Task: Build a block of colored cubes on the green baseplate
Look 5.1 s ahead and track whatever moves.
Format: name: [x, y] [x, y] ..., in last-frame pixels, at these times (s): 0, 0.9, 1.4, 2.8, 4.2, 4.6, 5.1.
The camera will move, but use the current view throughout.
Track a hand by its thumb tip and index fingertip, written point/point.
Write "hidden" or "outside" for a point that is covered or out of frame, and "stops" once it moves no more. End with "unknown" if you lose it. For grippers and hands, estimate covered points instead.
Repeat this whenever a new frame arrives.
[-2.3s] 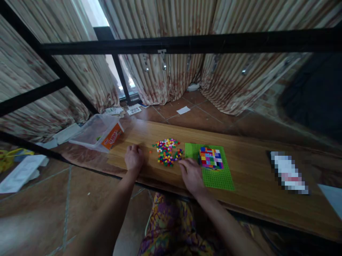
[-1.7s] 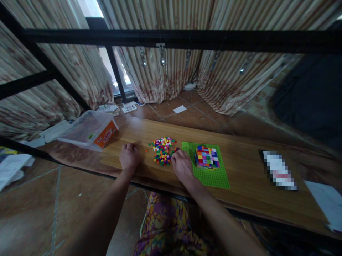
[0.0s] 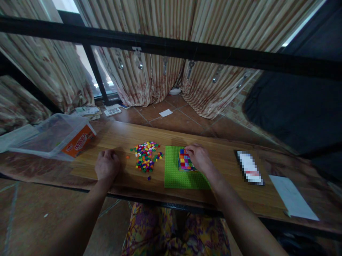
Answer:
dark green cube: hidden hidden hidden hidden [152, 181] [156, 195] [163, 192]
left hand: [115, 154]/[114, 152] [115, 154]/[114, 153] [115, 154]/[115, 153] [114, 155]/[115, 154] [136, 177]/[137, 172] [158, 197]/[157, 199] [165, 194]/[164, 199]
right hand: [188, 150]/[184, 152] [187, 151]/[184, 151] [189, 150]/[187, 147] [152, 144]/[151, 146] [155, 182]/[154, 181] [158, 196]/[157, 196] [164, 193]/[163, 196]

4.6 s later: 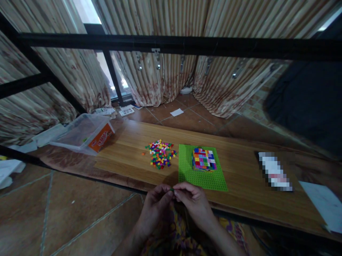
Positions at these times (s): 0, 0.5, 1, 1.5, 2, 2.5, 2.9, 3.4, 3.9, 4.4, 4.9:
dark green cube: [173, 190] [179, 188] [212, 154] [201, 151] [202, 150] [202, 151] [201, 150] [204, 149] [203, 149] [208, 148] [187, 172]
left hand: [174, 192]/[173, 194] [181, 189]/[179, 195] [166, 171]/[165, 170] [164, 171]/[164, 169] [164, 171]/[164, 168] [165, 171]/[164, 168] [164, 171]/[164, 169] [164, 171]/[164, 168] [164, 171]/[164, 168] [164, 170]/[163, 166] [188, 175]/[188, 171]
right hand: [175, 191]/[173, 192] [180, 189]/[179, 192] [214, 156]/[210, 155] [203, 151]/[200, 151] [203, 150]/[201, 149] [203, 151]/[200, 151] [202, 151]/[200, 151] [206, 149]/[203, 150] [204, 149]/[202, 151] [209, 148]/[206, 149] [190, 175]/[186, 171]

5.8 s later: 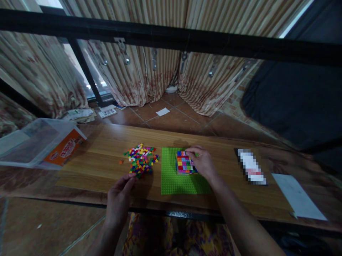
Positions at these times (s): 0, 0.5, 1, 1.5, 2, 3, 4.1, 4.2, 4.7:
light green cube: hidden hidden hidden hidden hidden [176, 201] [186, 156] stops
left hand: [136, 178]/[135, 176] [137, 162]/[138, 160] [151, 149]/[151, 150] [154, 152]/[154, 152] [155, 153]/[157, 155] [177, 198]/[175, 202] [136, 180]/[134, 184] stops
right hand: [188, 152]/[184, 153] [187, 153]/[184, 154] [186, 153]/[183, 154] [196, 152]/[194, 151] [197, 169]/[193, 166] [179, 203]/[177, 201] [187, 156]/[184, 154] stops

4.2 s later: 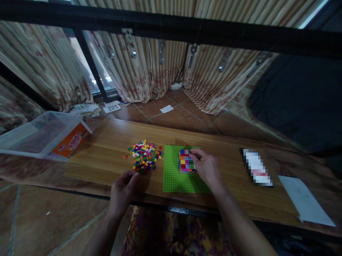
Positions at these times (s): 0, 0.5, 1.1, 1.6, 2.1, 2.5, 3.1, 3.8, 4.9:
pink cube: hidden hidden hidden hidden hidden hidden hidden [142, 165] [184, 193]
left hand: [140, 174]/[138, 178] [140, 174]/[138, 178] [141, 175]/[140, 175] [139, 175]/[139, 170] [139, 166]/[138, 160] [149, 174]/[145, 163] [140, 167]/[141, 160] [142, 167]/[148, 168] [184, 193]/[181, 201]
right hand: [192, 154]/[189, 152] [192, 152]/[189, 153] [194, 153]/[191, 153] [170, 186]/[165, 185] [156, 169]/[151, 170] [164, 159]/[158, 154] [153, 147]/[147, 145] [146, 166]/[140, 164] [186, 193]/[183, 198]

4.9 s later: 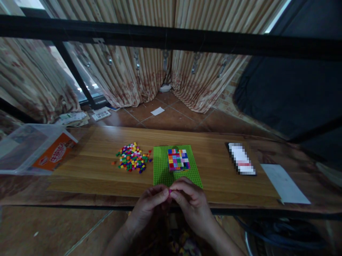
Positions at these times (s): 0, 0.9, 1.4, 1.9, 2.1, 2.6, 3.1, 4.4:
pink cube: [170, 192] [180, 150] [180, 149] [178, 149] stops
left hand: [169, 191]/[168, 200] [146, 177]/[144, 184] [147, 178]/[145, 184] stops
right hand: [171, 192]/[168, 197] [180, 149]/[178, 151] [180, 148]/[178, 150] [180, 149]/[177, 151] [179, 148]/[177, 150] [179, 149]/[177, 151] [179, 151]/[177, 152] [177, 150]/[174, 154]

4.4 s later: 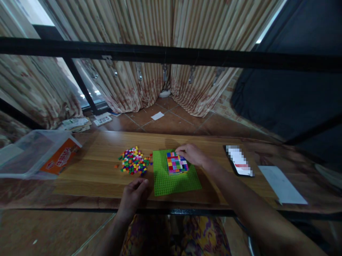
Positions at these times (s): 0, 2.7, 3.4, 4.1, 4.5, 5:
right hand: [177, 153]/[174, 157] [181, 153]/[179, 155] [178, 152]/[175, 154] [184, 153]/[180, 153] [150, 182]/[146, 182] [145, 174]/[144, 174]

